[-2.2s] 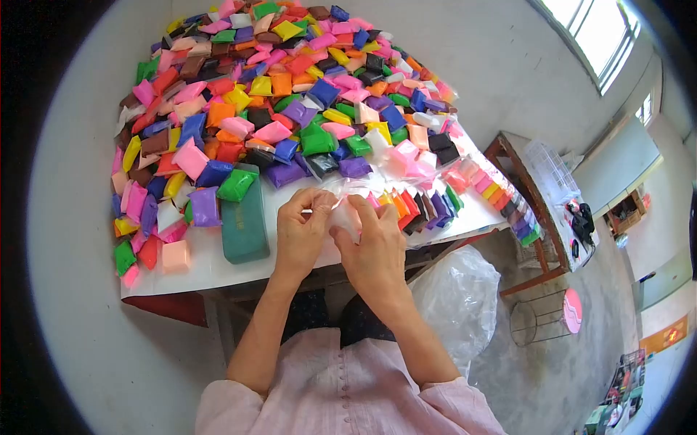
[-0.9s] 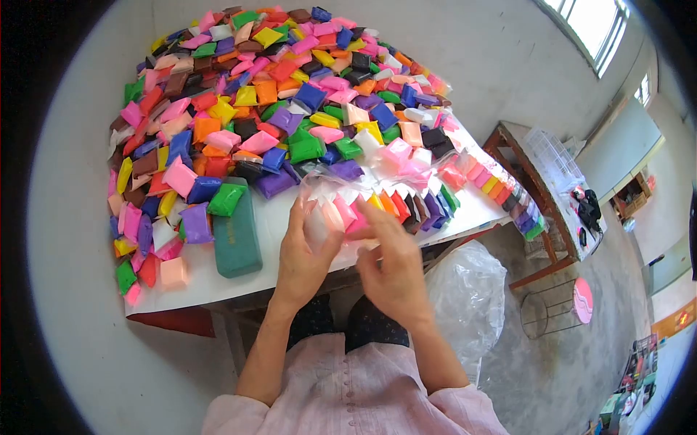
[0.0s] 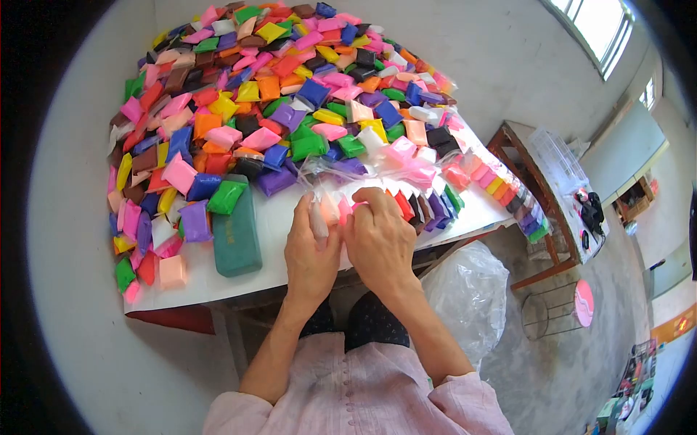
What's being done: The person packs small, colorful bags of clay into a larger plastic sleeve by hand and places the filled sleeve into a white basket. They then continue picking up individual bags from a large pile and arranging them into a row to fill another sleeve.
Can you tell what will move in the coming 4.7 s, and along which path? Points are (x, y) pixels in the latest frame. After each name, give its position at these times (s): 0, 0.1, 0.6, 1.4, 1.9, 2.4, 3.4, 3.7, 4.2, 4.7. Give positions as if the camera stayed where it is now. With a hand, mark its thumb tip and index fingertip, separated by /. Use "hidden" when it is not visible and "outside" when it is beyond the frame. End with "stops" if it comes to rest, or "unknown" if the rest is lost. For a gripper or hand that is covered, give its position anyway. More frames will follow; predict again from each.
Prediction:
left hand: (336, 223)/(310, 194) (338, 225)/(314, 197) (318, 221)/(311, 198) (293, 197)/(305, 194) (326, 266)/(275, 215) (339, 233)/(311, 192) (410, 251)/(444, 206) (397, 258)/(421, 203) stops
right hand: (352, 218)/(358, 216) (348, 220)/(354, 217) (341, 215)/(350, 201) (317, 230)/(320, 219) (448, 248)/(498, 199) (424, 226)/(460, 173) (425, 233)/(452, 173) (426, 230)/(451, 173) (438, 234)/(480, 178) (443, 226)/(447, 202)

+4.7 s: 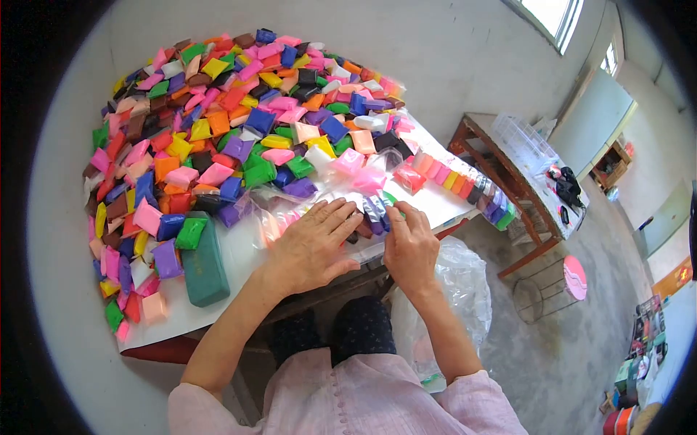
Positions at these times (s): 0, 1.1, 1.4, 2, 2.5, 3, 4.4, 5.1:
left hand: (354, 266)/(360, 214) (383, 228)/(396, 198) (385, 220)/(395, 207) (394, 190)/(389, 207) (393, 182)/(383, 171) (390, 216)/(382, 190) (339, 240)/(350, 208) (311, 254)/(303, 205)
right hand: (394, 230)/(393, 206) (397, 247)/(390, 233) (392, 236)/(390, 230) (383, 227)/(388, 219) (385, 225)/(377, 197) (387, 226)/(368, 206) (357, 244)/(357, 192) (348, 245)/(349, 202)

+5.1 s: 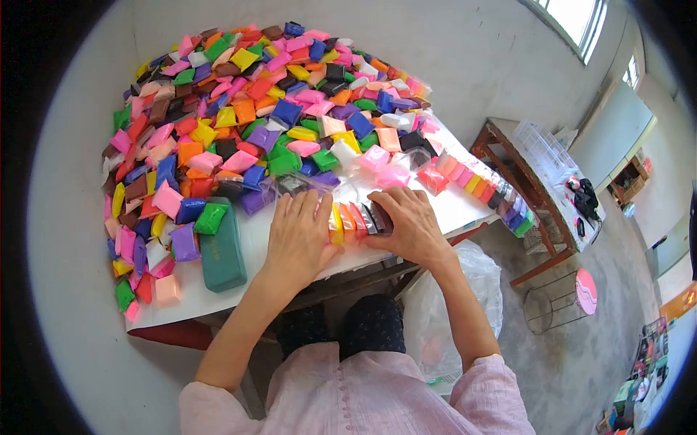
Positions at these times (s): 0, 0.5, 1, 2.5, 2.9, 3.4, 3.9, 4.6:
left hand: (332, 247)/(328, 197) (332, 249)/(328, 204) (319, 247)/(316, 204) (414, 239)/(422, 193) (407, 227)/(418, 195) (404, 226)/(416, 199) (400, 218)/(412, 200) (398, 227)/(406, 205)
right hand: (369, 241)/(373, 198) (364, 239)/(376, 202) (364, 238)/(375, 203) (424, 235)/(461, 191) (418, 233)/(432, 222) (442, 232)/(453, 214) (369, 185)/(362, 177) (366, 175)/(364, 172)

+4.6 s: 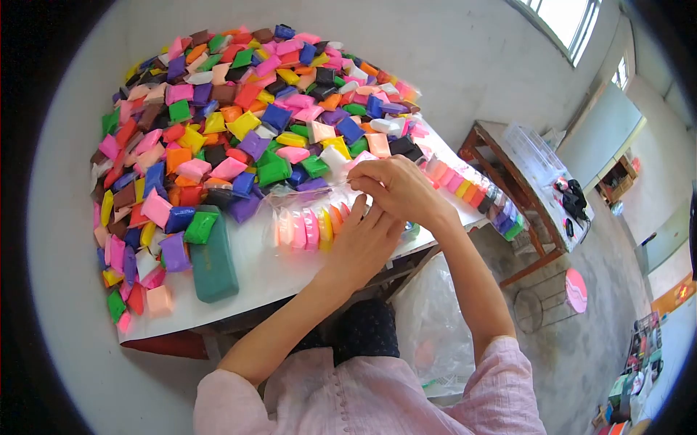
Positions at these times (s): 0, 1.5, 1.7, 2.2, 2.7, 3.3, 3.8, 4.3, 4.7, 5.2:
left hand: (390, 234)/(398, 212) (333, 232)/(332, 216) (331, 234)/(329, 231) (330, 241)/(331, 238) (311, 260)/(313, 242) (341, 230)/(365, 195) (344, 237)/(368, 196) (356, 223)/(363, 193) (373, 242)/(383, 195) (356, 229)/(392, 212)
right hand: (358, 183)/(356, 180) (362, 228)/(363, 220) (363, 227)/(367, 221) (365, 242)/(362, 234) (369, 248)/(366, 238) (370, 261)/(364, 243) (423, 248)/(435, 232) (408, 235)/(417, 234) (405, 238)/(417, 234) (403, 228)/(446, 200)

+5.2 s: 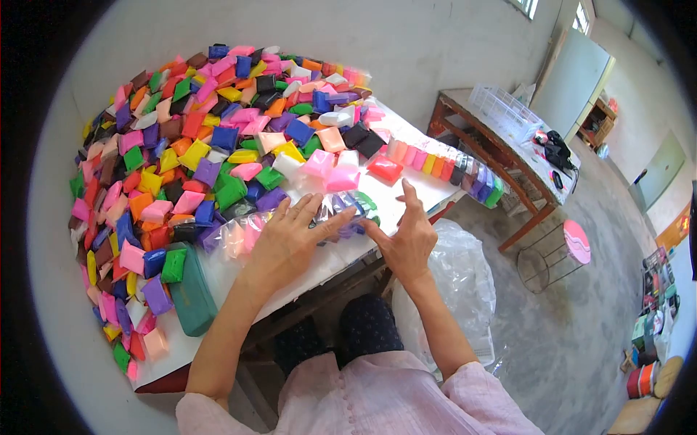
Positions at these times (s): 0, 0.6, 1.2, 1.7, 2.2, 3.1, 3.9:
left hand: (316, 235)/(348, 209) (322, 239)/(348, 229) (318, 240)/(339, 229) (315, 244)/(343, 234) (299, 253)/(311, 235) (288, 254)/(299, 235) (287, 239)/(282, 226)
right hand: (367, 222)/(404, 183) (366, 225)/(368, 219) (381, 246)/(373, 231) (347, 227)/(342, 186) (352, 230)/(342, 184) (334, 237)/(327, 208) (334, 226)/(329, 215)

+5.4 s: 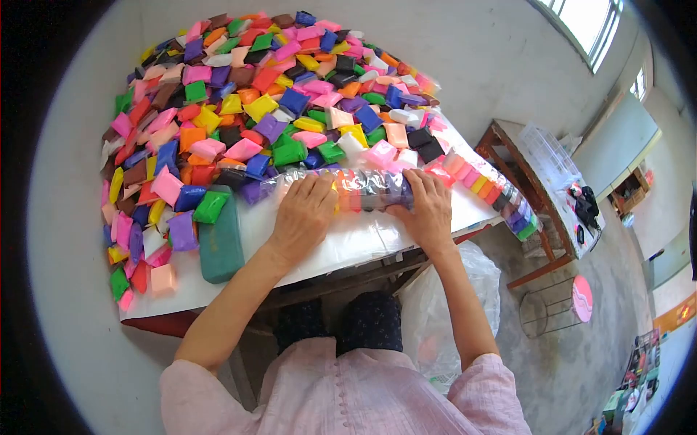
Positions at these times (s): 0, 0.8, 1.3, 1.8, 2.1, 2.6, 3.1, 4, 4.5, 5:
clear plastic sleeve of colorful clay bags: (355, 190) (339, 191) (338, 191) (340, 191) (340, 191) (337, 192) (335, 191) (337, 189) stops
left hand: (332, 209)/(330, 197) (292, 217)/(250, 173) (298, 208)/(276, 182) (302, 212)/(276, 186) (300, 209)/(278, 187) (298, 209)/(284, 190) (288, 214)/(269, 169) (302, 209)/(276, 184) (304, 205)/(278, 188) (302, 204)/(281, 190)
right hand: (394, 209)/(407, 169) (342, 223)/(335, 201) (314, 214)/(312, 209) (313, 211)/(316, 206) (312, 211)/(314, 204) (298, 210)/(306, 206) (284, 214)/(289, 205) (321, 210)/(313, 196) (325, 211)/(315, 201) (330, 224)/(317, 211)

